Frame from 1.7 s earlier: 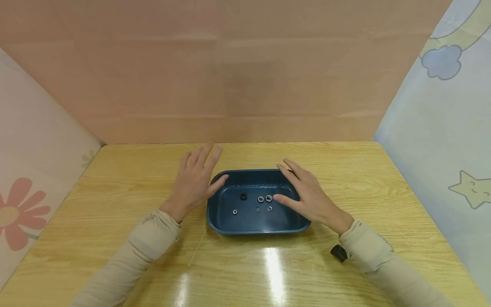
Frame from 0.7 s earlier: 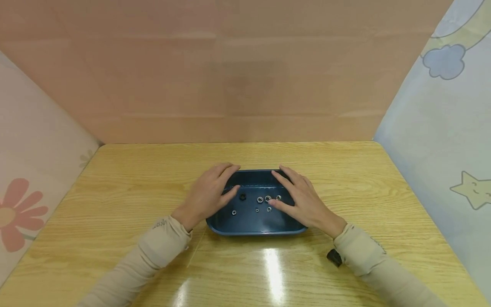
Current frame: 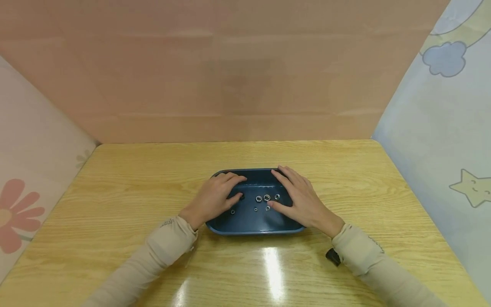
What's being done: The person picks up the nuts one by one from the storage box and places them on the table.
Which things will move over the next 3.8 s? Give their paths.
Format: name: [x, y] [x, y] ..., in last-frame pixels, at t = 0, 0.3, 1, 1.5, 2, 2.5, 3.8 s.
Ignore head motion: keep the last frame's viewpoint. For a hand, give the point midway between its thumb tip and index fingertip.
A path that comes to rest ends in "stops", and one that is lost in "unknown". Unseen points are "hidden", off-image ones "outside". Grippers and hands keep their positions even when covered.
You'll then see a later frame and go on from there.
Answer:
large black nut: [242, 197] [242, 197] [242, 197] [242, 197] [241, 198] [242, 194] [204, 177]
left hand: [247, 189] [247, 191] [246, 197] [244, 201] [245, 202] [246, 198] [207, 179]

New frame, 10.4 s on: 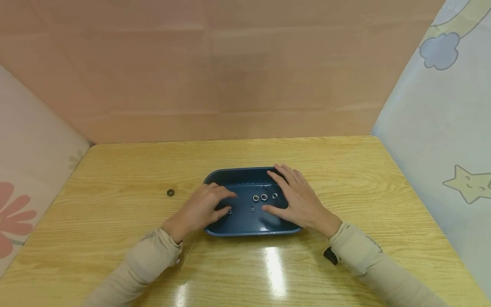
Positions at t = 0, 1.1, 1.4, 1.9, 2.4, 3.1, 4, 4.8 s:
small silver nut: [229, 211] [229, 211] [229, 211] [229, 212] [230, 209] [230, 204] [216, 193] [192, 193]
left hand: [236, 206] [235, 214] [234, 215] [233, 217] [234, 212] [233, 208] [217, 197] [192, 195]

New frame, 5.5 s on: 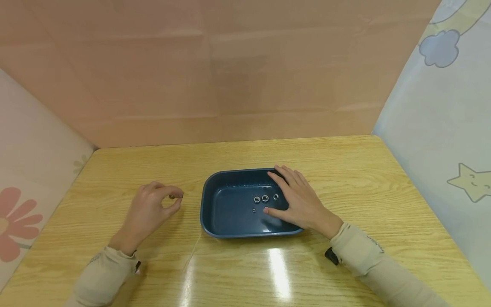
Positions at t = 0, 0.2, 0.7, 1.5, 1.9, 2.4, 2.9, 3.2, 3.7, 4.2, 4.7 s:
small silver nut: [181, 197] [177, 198] [169, 199] [163, 203] [160, 204] [158, 206] [159, 206] [160, 206] hidden hidden hidden
left hand: [181, 200] [177, 200] [168, 201] [163, 206] [160, 207] [157, 208] [158, 209] [160, 210] [160, 209] [167, 202] [176, 199]

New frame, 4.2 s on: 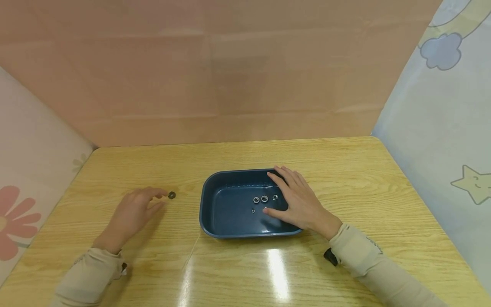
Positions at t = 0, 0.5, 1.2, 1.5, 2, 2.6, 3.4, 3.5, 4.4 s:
left hand: [166, 202] [176, 198] [192, 195] [201, 194] [215, 198] [234, 199] [253, 206] [255, 207] [258, 215]

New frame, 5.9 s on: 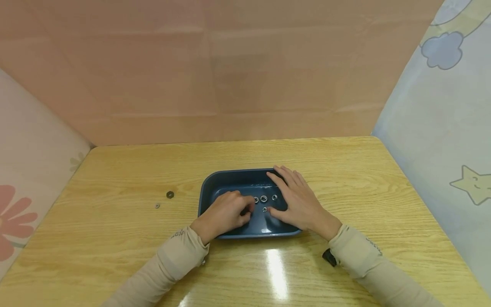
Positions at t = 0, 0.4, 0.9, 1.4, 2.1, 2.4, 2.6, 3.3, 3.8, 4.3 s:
tiny silver nut: [252, 213] [251, 212] [251, 211] [250, 207] [247, 205] [240, 203] [236, 201] [219, 197] [201, 194] [193, 196]
left hand: [254, 216] [256, 215] [255, 213] [254, 212] [252, 208] [243, 205] [239, 204] [221, 201] [203, 198] [193, 200]

